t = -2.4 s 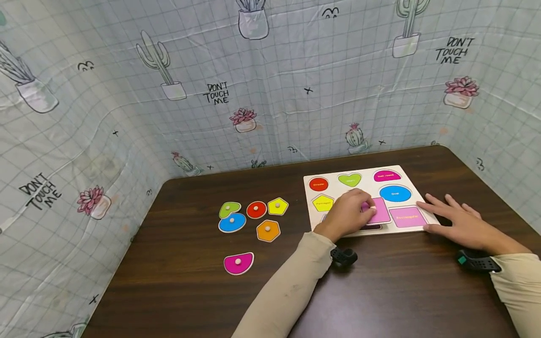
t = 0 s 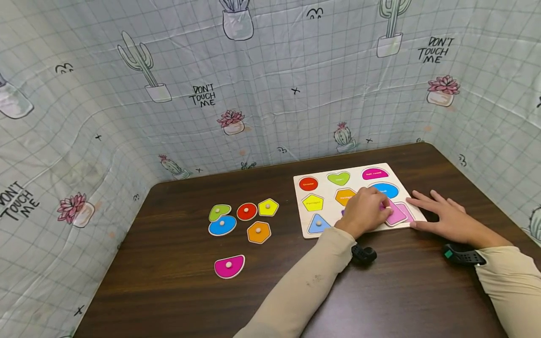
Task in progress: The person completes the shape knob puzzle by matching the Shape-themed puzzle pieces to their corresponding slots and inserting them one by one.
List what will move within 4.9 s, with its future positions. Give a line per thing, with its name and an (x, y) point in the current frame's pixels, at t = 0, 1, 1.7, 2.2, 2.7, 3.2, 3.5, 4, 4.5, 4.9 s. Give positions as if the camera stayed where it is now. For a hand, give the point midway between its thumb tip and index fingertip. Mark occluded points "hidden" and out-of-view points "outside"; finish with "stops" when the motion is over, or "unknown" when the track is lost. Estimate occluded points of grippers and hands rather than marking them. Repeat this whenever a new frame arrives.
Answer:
left hand: (389, 209) (392, 209) (394, 211) (396, 211) (395, 212) (395, 208) (383, 205) (361, 204) (339, 200) (324, 202)

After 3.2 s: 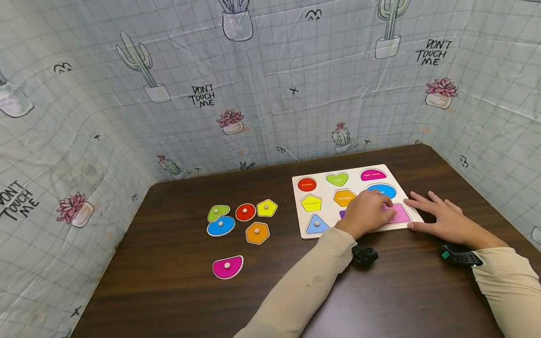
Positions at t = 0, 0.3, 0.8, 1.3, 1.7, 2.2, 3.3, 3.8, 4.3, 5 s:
left hand: (393, 209) (381, 206) (359, 204) (338, 201) (323, 202) (306, 199) (263, 197) (266, 202) (267, 207) (267, 207)

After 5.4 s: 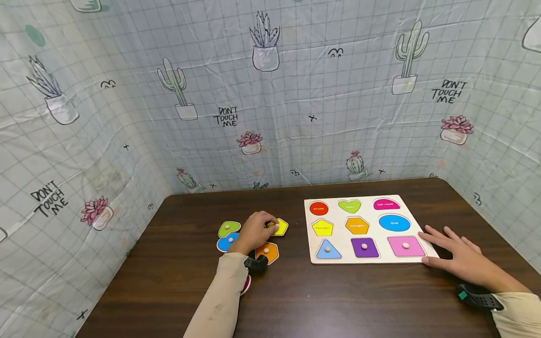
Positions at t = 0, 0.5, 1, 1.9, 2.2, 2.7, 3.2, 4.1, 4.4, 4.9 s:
yellow pentagon puzzle piece: (278, 227) (278, 225) (281, 224) (300, 220) (306, 221) (311, 221) (317, 223) (321, 226) stops
left hand: (281, 224) (281, 223) (284, 221) (302, 218) (308, 219) (313, 219) (318, 220) (322, 224) stops

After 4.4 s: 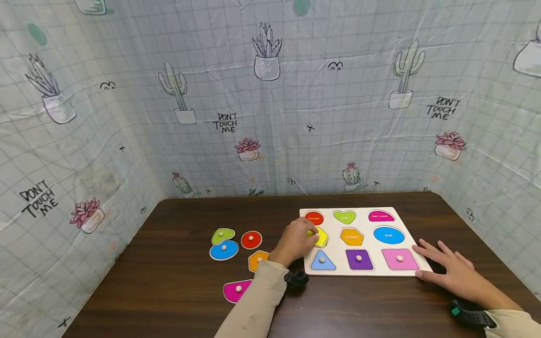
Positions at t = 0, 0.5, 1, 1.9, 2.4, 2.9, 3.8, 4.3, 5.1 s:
left hand: (319, 235) (317, 233) (319, 234) (318, 234) (319, 232) (306, 232) (269, 248) (262, 254) (263, 258)

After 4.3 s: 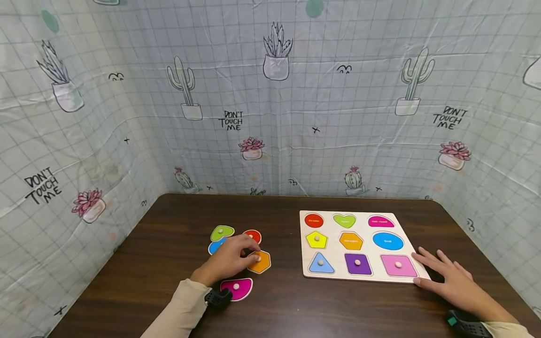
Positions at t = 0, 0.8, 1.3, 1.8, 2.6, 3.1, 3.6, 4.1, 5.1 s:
orange hexagon puzzle piece: (259, 262) (260, 262) (260, 261) (261, 260) (266, 255) (278, 252) (291, 248) (301, 245) (317, 240)
left hand: (262, 254) (263, 258) (263, 259) (263, 258) (269, 253) (280, 248) (293, 245) (303, 241) (316, 239)

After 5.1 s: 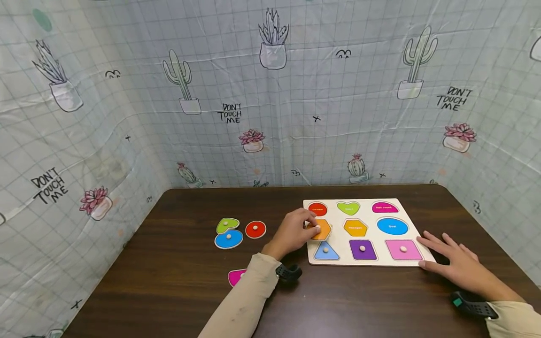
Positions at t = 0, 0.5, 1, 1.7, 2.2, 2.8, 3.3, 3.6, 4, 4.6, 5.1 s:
orange hexagon puzzle piece: (320, 229) (328, 229) (333, 229) (340, 225) (349, 225) (353, 225) stops
left hand: (320, 228) (330, 225) (334, 224) (341, 221) (349, 221) (353, 222) (357, 222) stops

